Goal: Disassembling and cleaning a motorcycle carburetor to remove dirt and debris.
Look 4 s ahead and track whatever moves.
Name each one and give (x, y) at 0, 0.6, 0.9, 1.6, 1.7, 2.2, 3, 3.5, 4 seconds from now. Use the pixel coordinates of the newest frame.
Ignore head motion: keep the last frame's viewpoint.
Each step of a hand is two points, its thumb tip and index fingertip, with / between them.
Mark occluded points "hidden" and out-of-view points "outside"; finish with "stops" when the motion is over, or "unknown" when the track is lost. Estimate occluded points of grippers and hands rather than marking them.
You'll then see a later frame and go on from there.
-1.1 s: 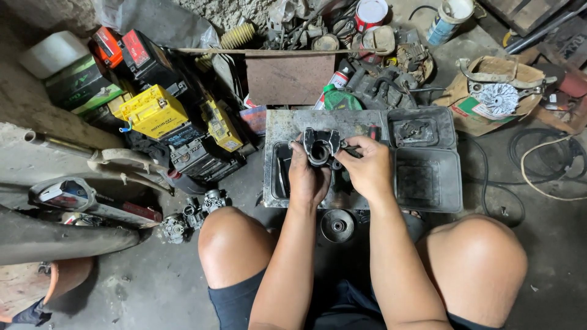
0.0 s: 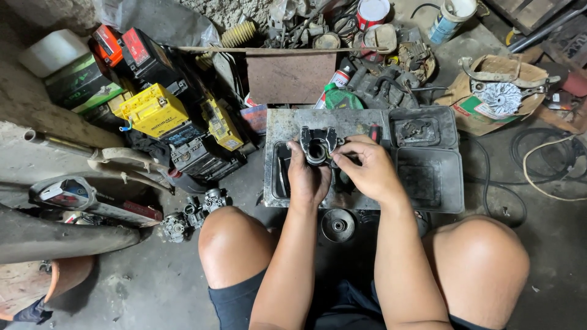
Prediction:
dirty metal carburetor body: (318, 148) (316, 143) (314, 141) (326, 138) (326, 138) (329, 141) (326, 147) (318, 143) (318, 147)
left hand: (287, 138)/(303, 127) (274, 141)/(297, 133) (280, 140)/(299, 124) (307, 143)/(309, 133) (301, 142)/(309, 133) (312, 156)/(311, 135) (293, 141)/(308, 122) (301, 145)/(301, 130) (323, 161)/(306, 131)
right hand: (335, 159)/(335, 153) (349, 148)/(345, 141) (351, 150)/(343, 144) (329, 153)/(345, 161) (334, 154)/(346, 162) (343, 145)/(351, 155) (343, 151)/(349, 144) (356, 145)/(354, 124) (337, 153)/(333, 142)

